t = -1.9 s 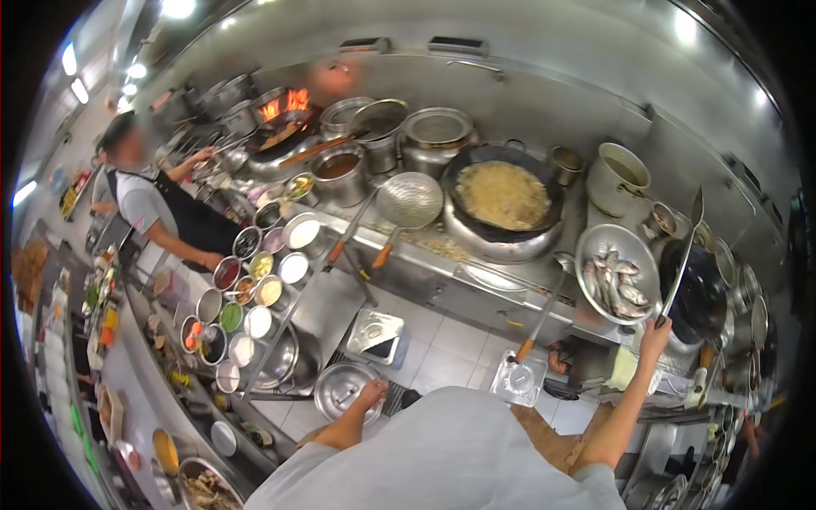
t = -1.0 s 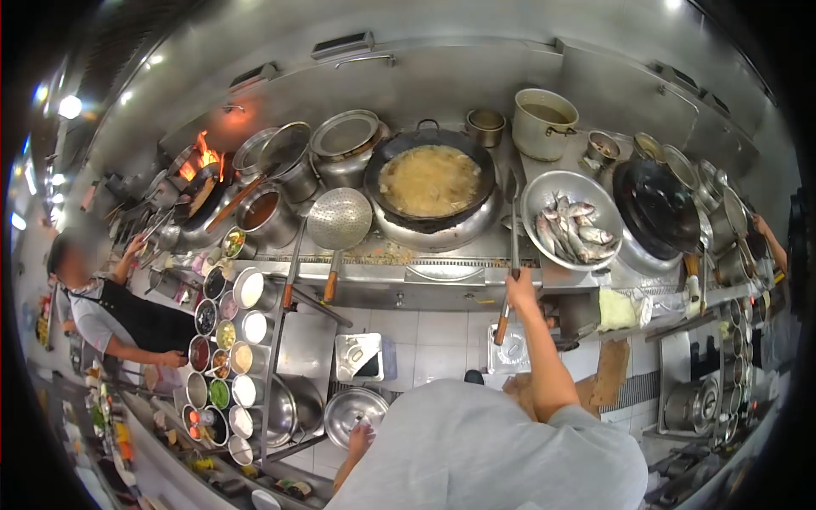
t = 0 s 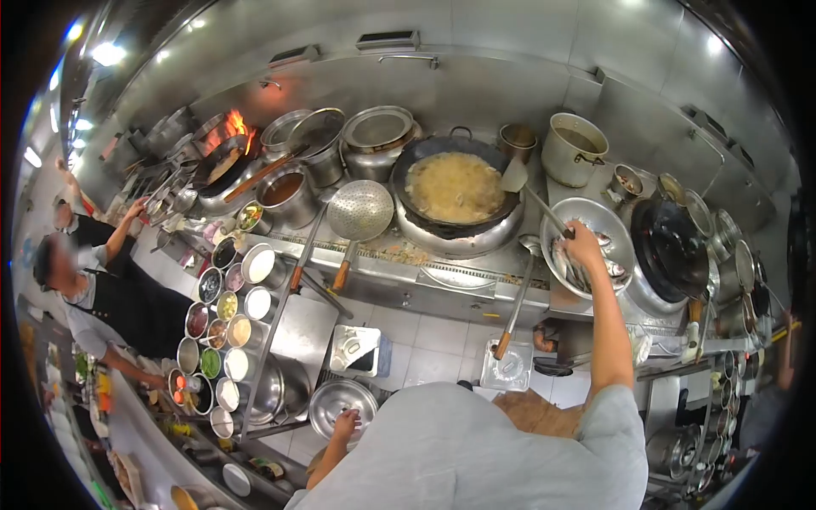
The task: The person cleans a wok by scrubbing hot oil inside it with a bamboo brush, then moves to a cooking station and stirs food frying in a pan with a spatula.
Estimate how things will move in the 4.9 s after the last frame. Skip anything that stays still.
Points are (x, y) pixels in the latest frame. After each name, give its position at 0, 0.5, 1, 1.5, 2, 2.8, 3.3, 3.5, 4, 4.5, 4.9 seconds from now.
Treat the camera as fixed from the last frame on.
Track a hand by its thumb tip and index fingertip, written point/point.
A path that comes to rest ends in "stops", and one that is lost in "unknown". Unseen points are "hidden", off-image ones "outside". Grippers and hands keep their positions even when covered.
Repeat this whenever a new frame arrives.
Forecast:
long-handled metal spatula: (538, 200) (513, 217) (518, 212) (507, 220) (486, 222) (512, 226) (532, 205) (506, 175) (474, 173) (462, 180) (493, 209)
left hand: (358, 408)/(359, 407) (355, 423)/(357, 425) (352, 428)/(354, 427) (356, 430)/(359, 430) (362, 431)/(362, 429) (363, 426)/(363, 423) (356, 425)/(362, 427) (361, 432)/(362, 432) (360, 457)/(362, 455) (356, 436)/(359, 434) (351, 415)/(352, 414)
right hand: (566, 239)/(570, 221) (558, 227)/(555, 223) (568, 216)/(566, 215) (550, 226)/(547, 225) (506, 236)/(506, 235) (535, 241)/(536, 235) (566, 225)/(567, 212) (528, 206)/(531, 191) (493, 191)/(491, 184) (512, 208)/(502, 192) (539, 249)/(539, 228)

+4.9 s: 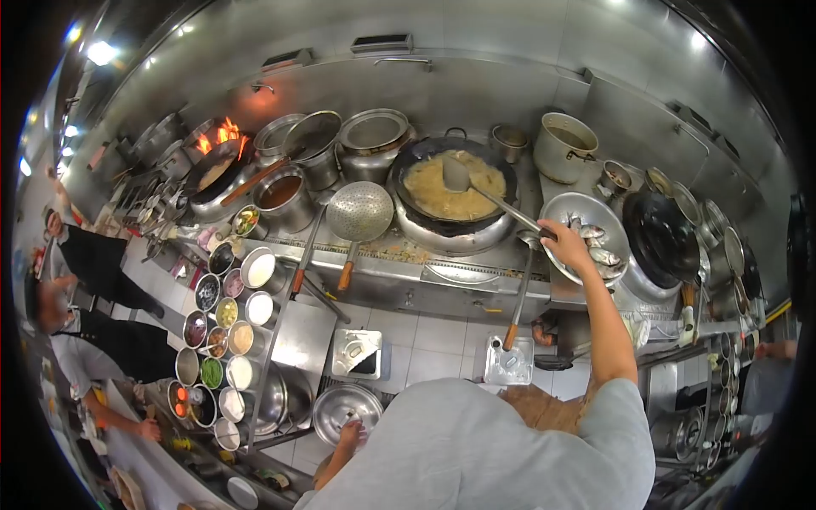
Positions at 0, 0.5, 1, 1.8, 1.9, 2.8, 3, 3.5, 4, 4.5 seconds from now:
long-handled metal spatula: (500, 203) (516, 221) (511, 183) (450, 185) (454, 189) (519, 193) (511, 187) (522, 219) (449, 181) (464, 183)
left hand: (361, 418)/(362, 417) (362, 418)/(365, 417) (361, 422)/(362, 421) (371, 447)/(375, 448) (371, 447)/(373, 448) (361, 428)/(365, 429) (365, 433)/(365, 433) (367, 434)/(368, 433) (357, 418)/(358, 417) (373, 442)/(372, 439)
right hand: (545, 238)/(543, 219) (569, 251)/(562, 232) (550, 226)/(547, 206) (490, 197)/(482, 192) (494, 199)/(486, 194) (533, 228)/(537, 213) (531, 224)/(534, 208) (548, 259)/(551, 241) (484, 205)/(481, 199) (496, 223)/(493, 205)

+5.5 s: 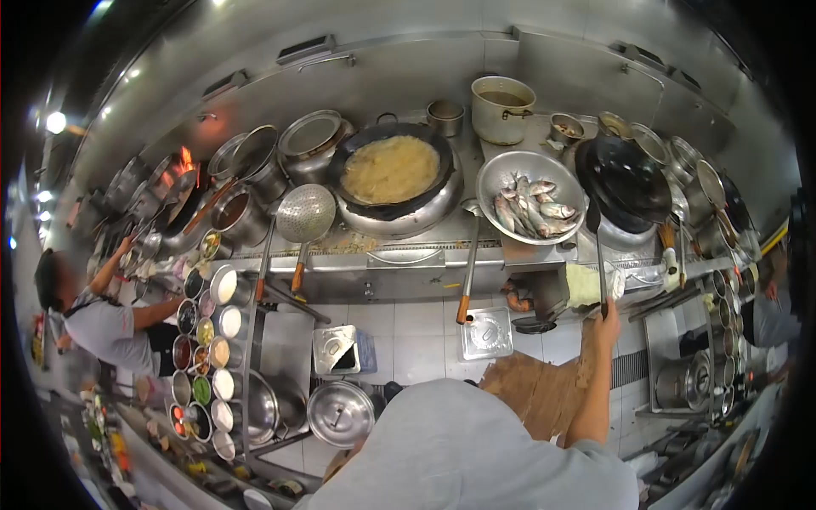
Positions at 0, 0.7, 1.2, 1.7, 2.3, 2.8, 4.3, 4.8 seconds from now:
long-handled metal spatula: (599, 258) (583, 269) (583, 269) (583, 269) (583, 269) (583, 269) hidden hidden
left hand: (371, 428)/(371, 426) (386, 411)/(388, 410) (406, 418)/(404, 420) (476, 397)/(474, 398) (556, 394)/(554, 394) (585, 383)/(583, 384) (673, 435)/(670, 431) (669, 429)/(667, 427)
right hand: (601, 309)/(610, 292) (560, 405)/(561, 403) (533, 476)/(538, 473) (541, 464)/(545, 458) (590, 478)/(592, 474) (560, 494)/(559, 493) outside outside

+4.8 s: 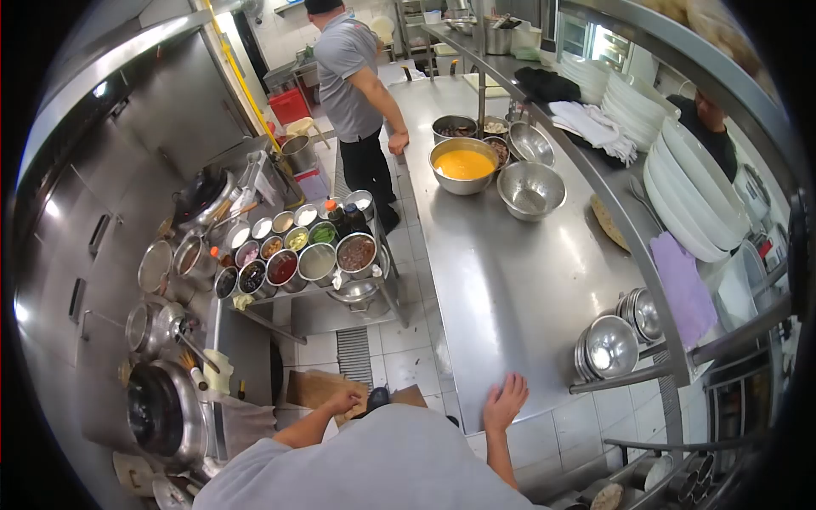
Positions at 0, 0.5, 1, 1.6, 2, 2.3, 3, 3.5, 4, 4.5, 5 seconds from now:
left hand: (360, 398)/(361, 394) (342, 372)/(346, 371) (385, 339)/(385, 340) (342, 389)/(350, 387) (309, 394)/(311, 394) (316, 400)/(315, 399) (353, 370)/(354, 369) (334, 374)/(335, 373) (384, 327)/(390, 311) (467, 293)/(477, 279) (468, 302)/(480, 291)
right hand: (497, 386)/(512, 372) (474, 394)/(492, 387) (475, 431)/(486, 426) (320, 501)/(327, 507) (337, 504)/(342, 505) outside (417, 499)/(431, 504) (478, 408)/(498, 404) (490, 403)/(510, 399) (503, 392)/(521, 391) (506, 400)/(524, 401)

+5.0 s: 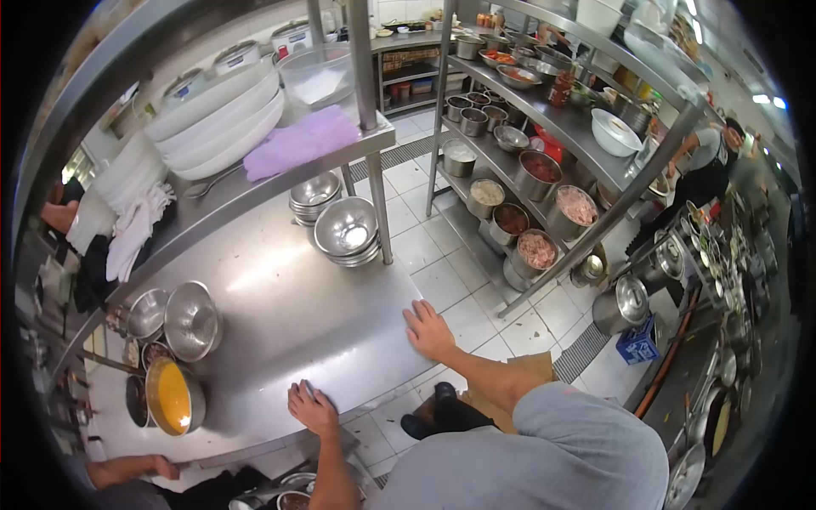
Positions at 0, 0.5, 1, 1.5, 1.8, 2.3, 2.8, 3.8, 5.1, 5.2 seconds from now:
left hand: (317, 390)/(303, 380) (317, 393)/(303, 383) (313, 394)/(300, 383) (308, 398)/(293, 390) (305, 400)/(292, 393) (305, 397)/(293, 392) (306, 398)/(292, 391) (312, 393)/(301, 385) stops

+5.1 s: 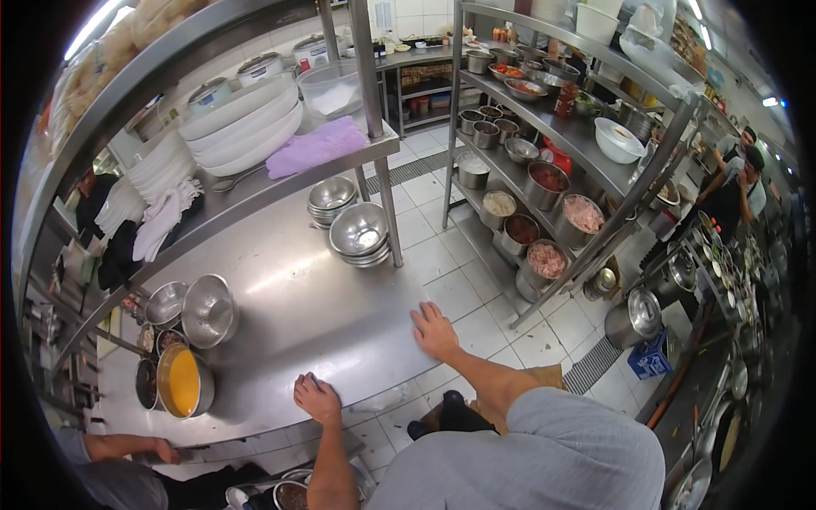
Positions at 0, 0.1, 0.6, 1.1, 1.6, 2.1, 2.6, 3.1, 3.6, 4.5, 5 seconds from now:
left hand: (321, 381)/(310, 373) (321, 381)/(310, 373) (344, 384)/(331, 370) (468, 363)/(469, 348) (452, 324)/(437, 314) (441, 320)/(429, 308) (433, 318)/(422, 306) (433, 199)/(433, 203) (411, 126)/(404, 124) (352, 101)/(348, 100) (385, 99)/(383, 100)
right hand: (418, 327)/(417, 310) (418, 326)/(417, 310) (426, 330)/(425, 314) (504, 364)/(505, 353) (571, 389)/(571, 388) (509, 294)/(505, 288) (496, 264)/(496, 264) (455, 237)/(456, 238) (431, 192)/(433, 194) (415, 137)/(415, 139) (430, 137)/(431, 139)

